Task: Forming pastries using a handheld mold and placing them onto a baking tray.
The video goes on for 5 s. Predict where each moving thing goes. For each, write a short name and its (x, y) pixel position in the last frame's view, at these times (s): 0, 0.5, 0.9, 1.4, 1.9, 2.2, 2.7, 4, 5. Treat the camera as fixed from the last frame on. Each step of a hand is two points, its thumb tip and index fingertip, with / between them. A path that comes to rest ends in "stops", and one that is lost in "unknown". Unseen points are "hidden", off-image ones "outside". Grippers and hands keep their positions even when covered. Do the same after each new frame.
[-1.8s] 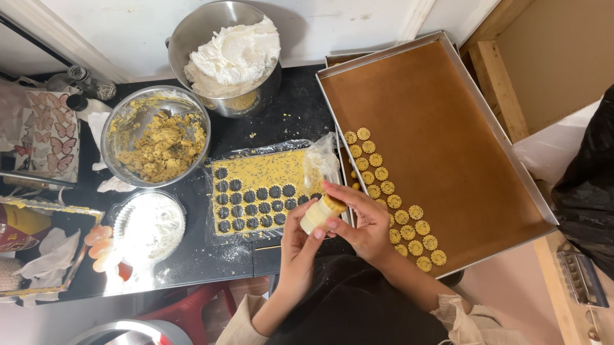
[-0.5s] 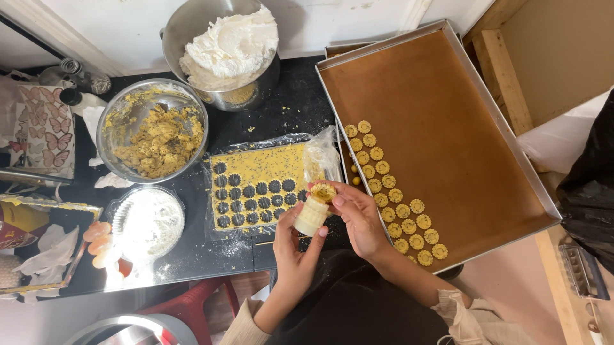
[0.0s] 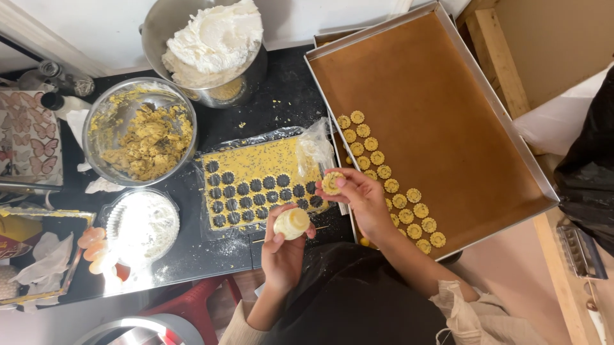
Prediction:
cream plastic pastry mold: (292, 223) (284, 226) (279, 225) (277, 225) (276, 226) (271, 228) (239, 237) (98, 277) (107, 256)
thin wooden skewer: hidden (305, 226) (305, 226) (305, 226) (305, 226) (305, 226) (305, 226) (158, 284) (150, 251)
round yellow fluted pastry: (332, 183) (405, 161) (407, 174) (400, 174) (398, 175) (398, 176) (404, 179) stops
left hand: (280, 234)/(290, 205) (267, 233)/(292, 213) (265, 232)/(287, 211) (263, 231)/(284, 212) (261, 232)/(283, 213) (257, 236)/(278, 215) (220, 249)/(242, 222) (103, 296)/(88, 266) (124, 267)/(96, 247)
right hand: (338, 177)/(325, 173) (403, 162)/(401, 156) (405, 172)/(404, 166) (401, 172)/(401, 165) (399, 175)/(401, 169) (400, 173)/(401, 169) (307, 224)/(307, 221) (141, 292)/(127, 282) (132, 257)/(127, 249)

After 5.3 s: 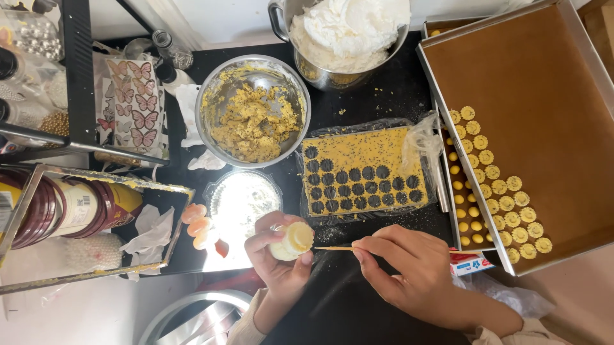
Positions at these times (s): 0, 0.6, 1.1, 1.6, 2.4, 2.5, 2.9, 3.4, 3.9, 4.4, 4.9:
cream plastic pastry mold: (293, 241) (293, 244) (296, 243) (302, 240) (307, 241) (309, 242) (307, 252) (312, 267) (281, 269) (287, 271) (290, 270)
thin wooden skewer: (393, 250) (394, 252) (395, 251) (391, 249) (397, 256) (396, 255) (403, 256) (403, 263) (379, 274) stops
left hand: (311, 251)/(279, 232) (312, 254)/(278, 238) (317, 251)/(282, 237) (322, 246)/(288, 235) (327, 245)/(296, 238) (328, 247)/(297, 240) (306, 273)/(294, 236) (310, 287)/(299, 253) (305, 262)/(266, 283) (312, 262)/(276, 290) (315, 257)/(281, 288)
right hand: (359, 248)/(363, 244) (357, 252)/(362, 247) (361, 250)/(364, 243) (359, 246)/(362, 240) (369, 252)/(374, 247) (365, 251)/(370, 247) (381, 252)/(384, 245) (374, 274)/(366, 259) (351, 287)/(339, 272) (350, 283)/(342, 270) (353, 283)/(347, 269)

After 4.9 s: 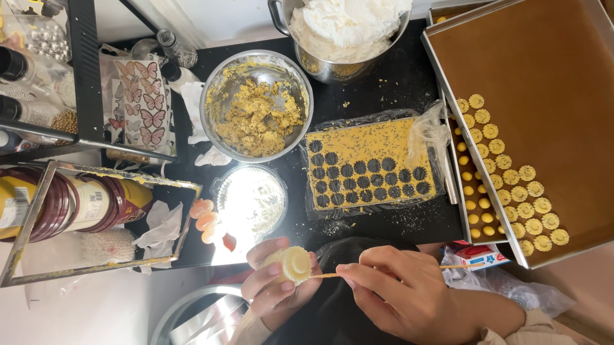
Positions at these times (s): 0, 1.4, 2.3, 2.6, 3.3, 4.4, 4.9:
cream plastic pastry mold: (293, 265) (302, 252) (312, 275) (318, 275) (322, 273) (321, 276) (319, 278)
thin wooden skewer: (389, 270) (409, 259) (432, 272) (431, 269) (432, 269) (445, 268) (440, 268)
left hand: (318, 252)/(283, 282) (323, 262)/(288, 251) (319, 294)/(298, 268) (329, 286)/(301, 283) (332, 281)/(313, 283) (345, 278)/(314, 294) (342, 281)/(310, 299)
right hand: (355, 278)/(347, 264) (367, 260)/(364, 249) (375, 283)/(365, 271) (373, 278)/(362, 264) (377, 278)/(366, 263) stops

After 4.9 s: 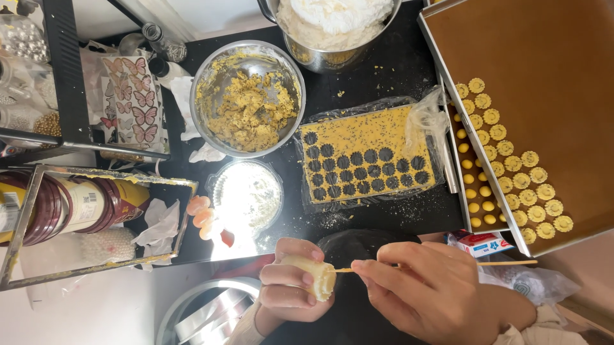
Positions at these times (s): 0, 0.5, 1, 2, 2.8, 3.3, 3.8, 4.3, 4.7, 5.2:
cream plastic pastry mold: (314, 276) (313, 245) (332, 208) (337, 209) (352, 146) (351, 148) stops
thin wooden skewer: (434, 266) (404, 214) (388, 202) stops
left hand: (338, 278)/(305, 299) (311, 267)/(300, 231) (339, 219)/(334, 198) (342, 221)/(327, 204) (308, 203)/(306, 196) (310, 201)/(308, 195) (307, 202)/(306, 195) (317, 191)/(316, 184) (353, 160)/(338, 141) (352, 155)/(341, 143)
right hand: (370, 273)/(361, 261) (365, 223)/(362, 217) (360, 208)/(356, 200) (350, 209)/(337, 200) (351, 156)/(346, 140) (350, 159)/(345, 143) (350, 159)/(343, 143) (350, 157)/(345, 144) (354, 147)/(349, 134) (350, 148)/(355, 145)

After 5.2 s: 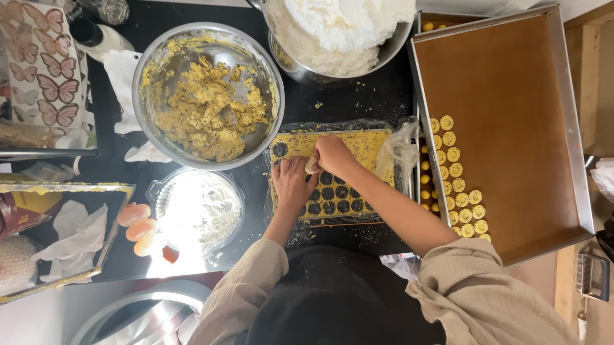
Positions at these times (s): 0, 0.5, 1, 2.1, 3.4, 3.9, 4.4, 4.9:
cream plastic pastry mold: (313, 166) (308, 165) (348, 219) (473, 262) (513, 261) (514, 268) (506, 267) (512, 275)
round yellow fluted pastry: hidden hidden (350, 217) (474, 259) (529, 249) (529, 253) (520, 251) (527, 258)
left hand: (316, 172)/(307, 158) (313, 172)/(306, 156) (333, 203)/(360, 207) (443, 245)/(463, 241) (489, 260)/(500, 253) (486, 269)/(489, 250) (489, 271)/(480, 274) (500, 279)/(482, 257)
right hand: (315, 162)/(320, 160) (308, 163)/(313, 156) (337, 228)/(352, 201) (472, 277)/(490, 251) (531, 270)/(543, 249) (542, 275)/(563, 254) (540, 278)/(544, 251) (557, 282)/(558, 258)

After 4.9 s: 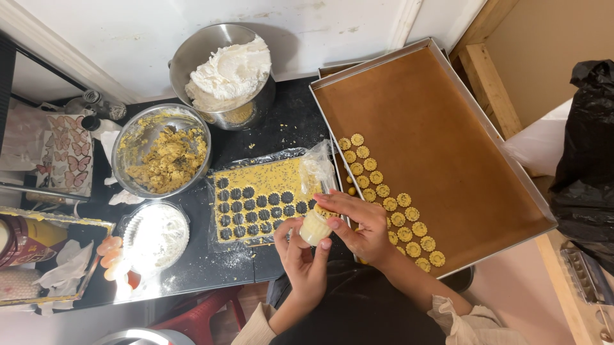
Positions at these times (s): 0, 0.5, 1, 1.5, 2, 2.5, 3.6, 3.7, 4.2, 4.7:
cream plastic pastry mold: (315, 227) (319, 222) (316, 224) (316, 224) (317, 231) (318, 241) (315, 237) (313, 234) (270, 246) (275, 243)
round yellow fluted pastry: (324, 212) (328, 210) (329, 214) (326, 211) (326, 216) (328, 223) (326, 218) (323, 211) (371, 187) (391, 190)
left hand: (326, 240)/(311, 224) (298, 223)/(318, 217) (310, 235)/(314, 231) (316, 240)/(314, 241) (327, 247)/(316, 251) (328, 248)/(318, 253) (314, 248)/(310, 253) (312, 253)/(308, 251) (281, 259)/(271, 265) (285, 254)/(273, 263)
right hand: (327, 219)/(322, 200) (326, 221)/(325, 198) (325, 233)/(326, 203) (325, 235)/(325, 202) (327, 229)/(325, 206) (330, 235)/(325, 213) (330, 227)/(324, 213) (333, 213)/(326, 207) (371, 190)/(370, 189) (389, 191)/(390, 189)

